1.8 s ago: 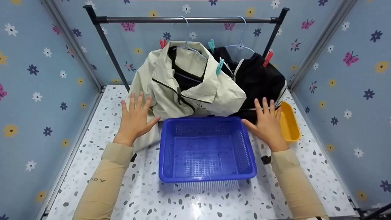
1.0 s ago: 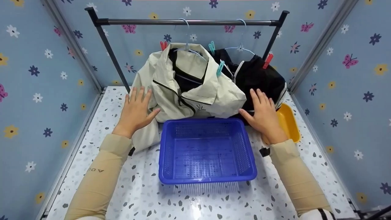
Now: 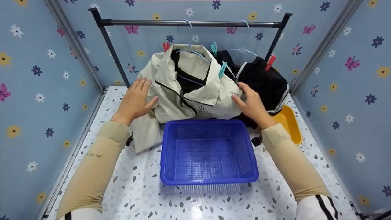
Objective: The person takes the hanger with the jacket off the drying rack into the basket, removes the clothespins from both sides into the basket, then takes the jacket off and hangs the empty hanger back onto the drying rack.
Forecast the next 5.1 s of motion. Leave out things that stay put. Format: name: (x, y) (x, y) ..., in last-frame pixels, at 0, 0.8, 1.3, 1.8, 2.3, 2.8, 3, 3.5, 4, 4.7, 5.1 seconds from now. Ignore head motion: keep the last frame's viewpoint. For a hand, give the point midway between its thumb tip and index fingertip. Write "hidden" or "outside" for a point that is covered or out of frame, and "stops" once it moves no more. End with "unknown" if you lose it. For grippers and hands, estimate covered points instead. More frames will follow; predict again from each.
beige jacket: (186, 92) (185, 92) (186, 92) (185, 92) (185, 93) (185, 93) (186, 93) (187, 92) (188, 89) (190, 85) (194, 88)
light blue hanger: (189, 51) (188, 51) (188, 51) (188, 51) (188, 52) (188, 51) (188, 50) (189, 49) (189, 45) (192, 38) (195, 42)
teal clothespin: (222, 70) (221, 71) (220, 71) (220, 72) (220, 70) (224, 67) (225, 65) (227, 62) (228, 58) (233, 54) (238, 53)
red clothespin: (166, 46) (166, 47) (165, 47) (165, 47) (165, 48) (159, 50) (158, 50) (157, 51) (157, 46) (157, 41) (159, 48)
left hand: (150, 86) (146, 75) (146, 71) (145, 67) (143, 63) (142, 63) (144, 67) (146, 68) (143, 62) (144, 57) (146, 64)
right hand: (230, 87) (226, 89) (219, 84) (217, 84) (219, 80) (222, 76) (223, 74) (225, 72) (226, 66) (230, 63) (237, 62)

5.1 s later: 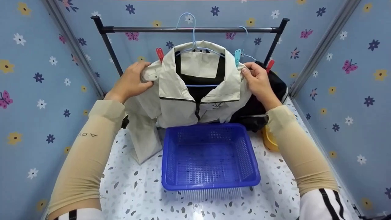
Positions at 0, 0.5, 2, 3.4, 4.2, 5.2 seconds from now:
beige jacket: (195, 92) (200, 97) (196, 123) stops
light blue hanger: (195, 48) (200, 53) (210, 112) (208, 118) stops
teal clothespin: (238, 57) (245, 63) (246, 120) (243, 124) (244, 126) (251, 118)
red clothespin: (160, 54) (164, 61) (177, 117) (177, 122) stops
left hand: (147, 70) (150, 74) (160, 124) (167, 127) stops
right hand: (236, 67) (244, 72) (245, 125) (239, 120) (239, 124) (249, 114)

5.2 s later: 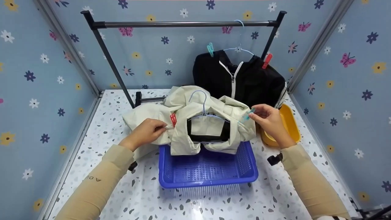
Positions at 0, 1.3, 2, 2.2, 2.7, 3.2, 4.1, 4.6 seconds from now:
teal clothespin: (249, 114) (283, 106) (283, 118) (279, 122) (274, 131) (273, 133) stops
right hand: (246, 110) (278, 102) (277, 114) (274, 119) (269, 126) (268, 129) (272, 120) (278, 107)

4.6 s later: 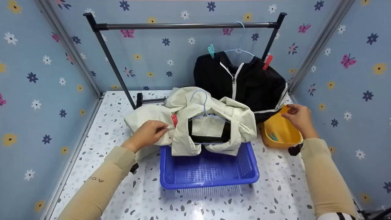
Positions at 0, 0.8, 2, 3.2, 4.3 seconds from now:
right hand: (278, 108) (283, 92) (242, 91) (194, 104) (171, 115)

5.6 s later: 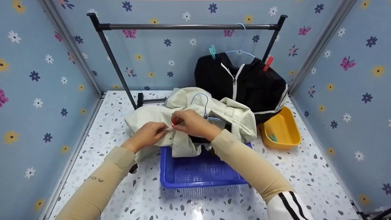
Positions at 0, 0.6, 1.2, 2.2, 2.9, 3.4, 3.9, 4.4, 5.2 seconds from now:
red clothespin: (174, 123) (175, 123) (176, 123) (184, 114) (202, 110) (222, 107) (240, 105) (256, 107) (276, 113)
right hand: (169, 123) (169, 122) (169, 119) (178, 112) (196, 108) (215, 105) (235, 101) (251, 103) (270, 110)

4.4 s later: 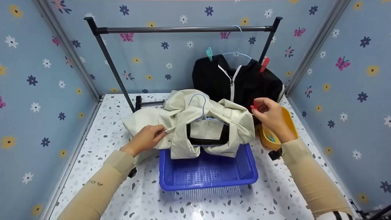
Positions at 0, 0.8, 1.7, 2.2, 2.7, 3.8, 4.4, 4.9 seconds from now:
red clothespin: (254, 108) (274, 114) (278, 128) (277, 136) (276, 139) (278, 139) hidden hidden
left hand: (162, 132) (162, 131) (162, 131) (162, 131) (162, 132) (165, 130) (169, 125) (169, 125)
right hand: (249, 104) (268, 111) (272, 125) (273, 130) (273, 129) (277, 93) (238, 98) (215, 102)

